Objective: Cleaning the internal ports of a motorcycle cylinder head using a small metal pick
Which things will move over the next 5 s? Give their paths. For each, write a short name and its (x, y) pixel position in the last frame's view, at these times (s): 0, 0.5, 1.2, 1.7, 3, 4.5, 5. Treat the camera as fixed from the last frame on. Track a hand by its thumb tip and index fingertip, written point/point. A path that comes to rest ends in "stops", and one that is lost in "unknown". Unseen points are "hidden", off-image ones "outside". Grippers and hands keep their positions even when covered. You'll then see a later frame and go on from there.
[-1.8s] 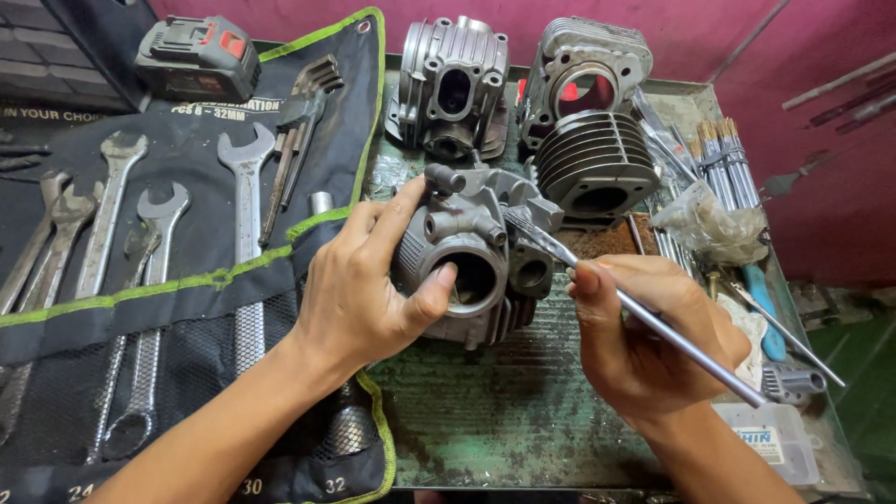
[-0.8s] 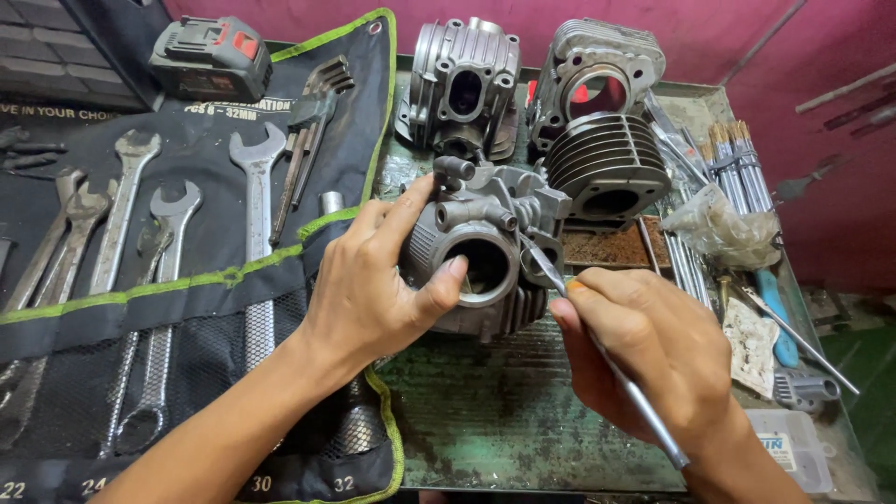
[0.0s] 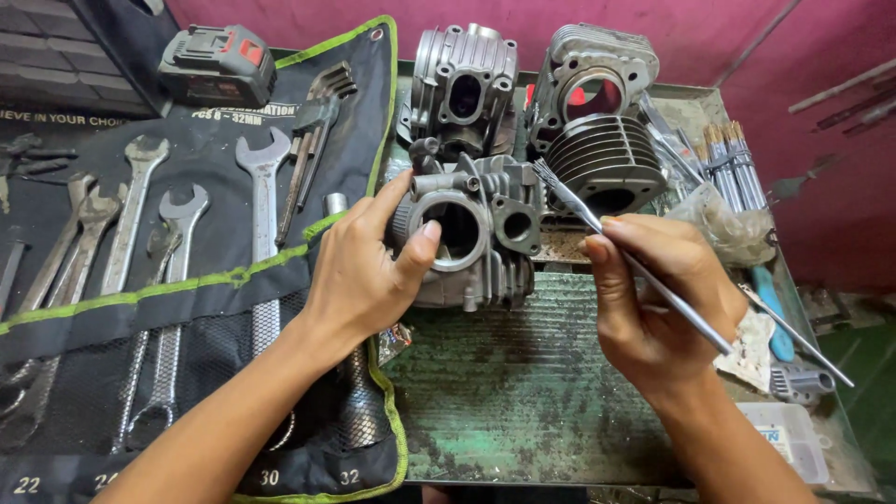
grey cylinder head with round opening: (463, 231) (469, 237) (472, 242) (468, 238) (482, 257) (474, 248) (488, 264)
thin silver-handled brush: (634, 262) (596, 271) (561, 312) (606, 305) (627, 329) (586, 322) (658, 351)
left hand: (433, 230)/(408, 170) (440, 241)/(414, 173) (446, 249)/(419, 172) (442, 245)/(413, 174) (453, 272)/(429, 183) (444, 260)/(421, 178) (457, 292)/(441, 188)
right hand: (597, 245)/(614, 227) (572, 265)/(578, 241) (546, 313)/(535, 286) (588, 300)/(584, 271) (582, 302)/(585, 295) (554, 306)/(563, 284) (620, 297)/(633, 340)

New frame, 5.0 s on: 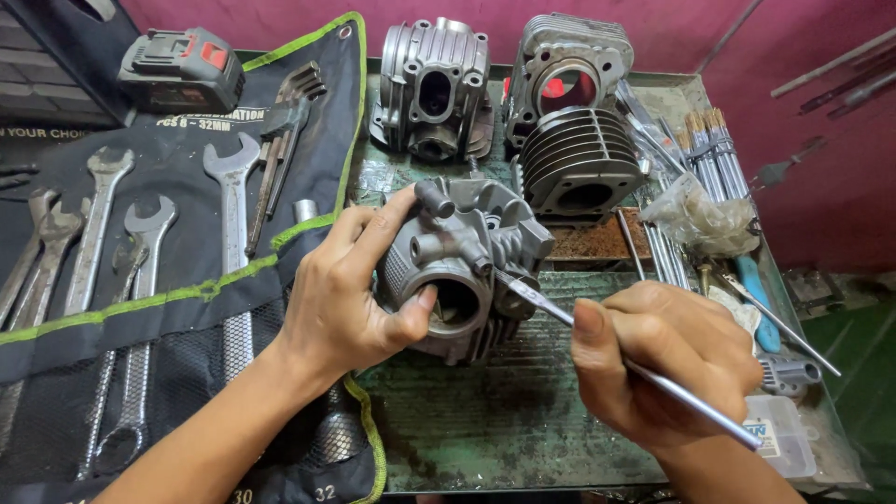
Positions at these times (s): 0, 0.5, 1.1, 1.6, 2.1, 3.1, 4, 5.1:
grey cylinder head with round opening: (459, 269) (466, 266) (437, 249) (433, 257) (435, 252) (436, 246) (442, 242) (442, 235)
thin silver-handled brush: (626, 360) (591, 387) (673, 293) (604, 319) (605, 312) (614, 315) (621, 291) (626, 270)
left hand: (427, 300)/(408, 191) (448, 294)/(414, 184) (390, 252)/(384, 173) (381, 262)/(388, 175) (389, 253)/(381, 173) (395, 246)/(383, 176) (416, 258)/(385, 180) (420, 253)/(388, 184)
right hand: (585, 304)/(602, 348) (589, 313)/(613, 398) (640, 270)/(659, 256) (568, 295)/(577, 279) (572, 291)/(581, 274) (572, 289)/(586, 288) (585, 268)/(587, 269) (589, 249)/(582, 251)

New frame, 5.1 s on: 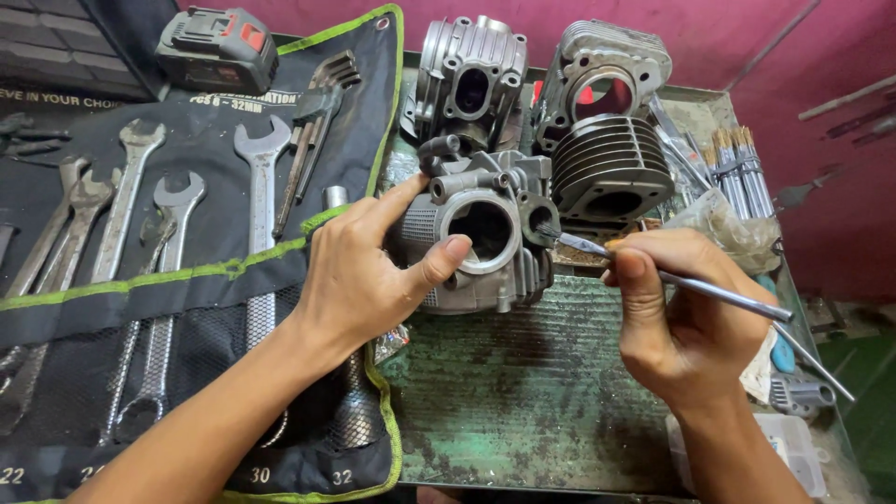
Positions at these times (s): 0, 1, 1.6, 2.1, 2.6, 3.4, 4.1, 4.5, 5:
thin silver-handled brush: (665, 276) (703, 237) (672, 266) (678, 264) (679, 281) (649, 287) (639, 290) (637, 294) (644, 294)
left hand: (457, 246)/(423, 176) (469, 259)/(428, 179) (467, 262)/(426, 176) (460, 257)/(422, 178) stops
right hand: (630, 253)/(620, 254) (667, 218)/(650, 226) (630, 252)/(619, 248) (640, 256)/(630, 240) (640, 269)/(633, 254) (619, 280)/(608, 256) (607, 277)/(597, 256) (604, 282)/(598, 260) (611, 276)/(603, 257)

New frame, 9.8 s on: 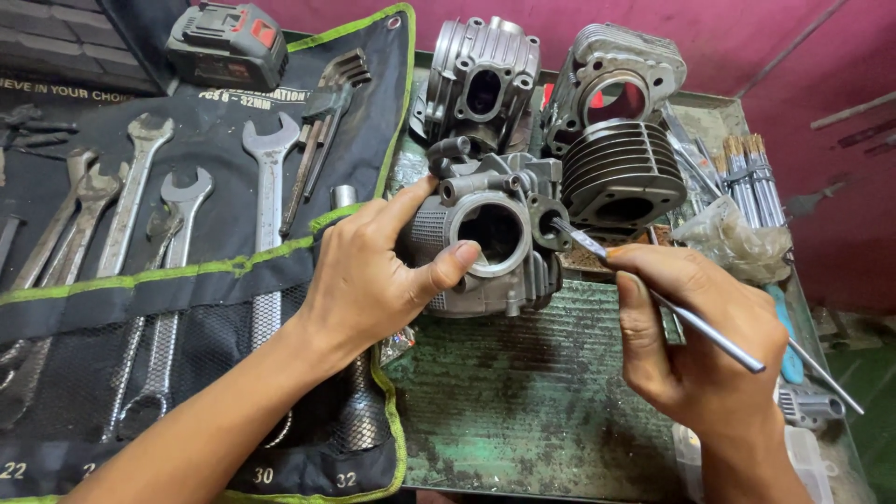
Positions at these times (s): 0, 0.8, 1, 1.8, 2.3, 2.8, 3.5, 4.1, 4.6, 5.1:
grey cylinder head with round opening: (486, 232) (485, 233) (485, 233) (490, 239) (494, 243) (498, 245) stops
thin silver-handled brush: (658, 298) (647, 300) (647, 298) (695, 287) (684, 290) (711, 285) (698, 307) (700, 320) (703, 314) (713, 312)
left hand: (467, 253)/(432, 178) (468, 251)/(436, 176) (467, 252)/(436, 176) (471, 260)/(435, 182) (476, 269)/(437, 184) (481, 274)/(442, 184) (481, 273)/(443, 184) (484, 281)/(448, 184) stops
right hand: (629, 278)/(617, 260) (617, 282)/(604, 265) (619, 279)/(602, 262) (658, 265)/(642, 252) (649, 268)/(629, 264) (673, 250)/(664, 256) (653, 276)/(634, 280) (657, 288)/(636, 285) (661, 281)/(644, 277) (675, 278)/(654, 270)

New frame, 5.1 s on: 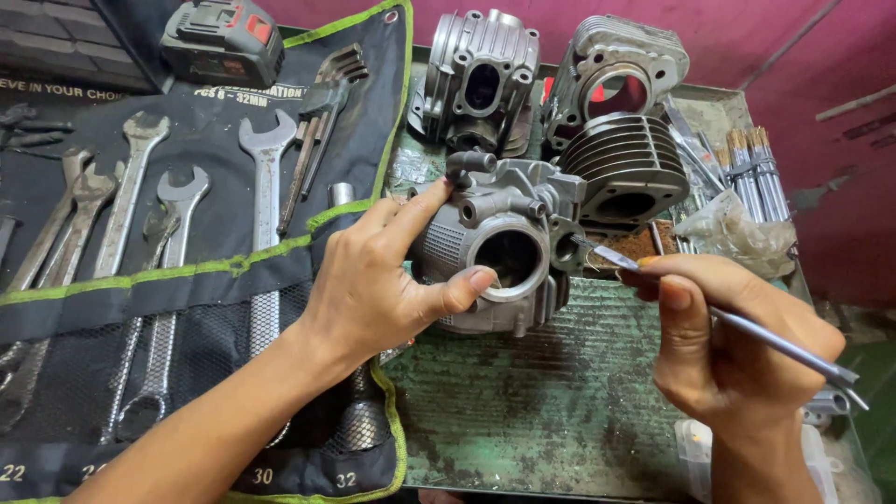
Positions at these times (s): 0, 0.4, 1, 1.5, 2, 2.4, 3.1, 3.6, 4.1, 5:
grey cylinder head with round opening: (500, 246) (502, 247) (504, 253) (504, 249) (498, 244) (502, 248) (497, 250) (501, 251) (513, 263) (514, 261)
thin silver-handled brush: (714, 311) (711, 308) (732, 286) (734, 270) (711, 297) (727, 299) (712, 306) (724, 327) (730, 347) (740, 366)
left hand: (484, 279)/(443, 182) (485, 284)/(445, 182) (493, 292)/(450, 185) (492, 290)/(450, 181) (482, 278)/(438, 183) (488, 286)/(443, 182) (485, 286)/(449, 185) (487, 291)/(447, 188) (504, 318)/(463, 197) (497, 309)/(461, 197)
right hand: (675, 276)/(654, 267) (674, 281)/(647, 270) (705, 258)/(662, 265) (725, 249)/(682, 245) (681, 282)/(642, 258) (694, 279)/(658, 257) (692, 288)/(653, 282) (691, 306)/(667, 295) (691, 313)/(662, 309) (696, 327)/(667, 316)

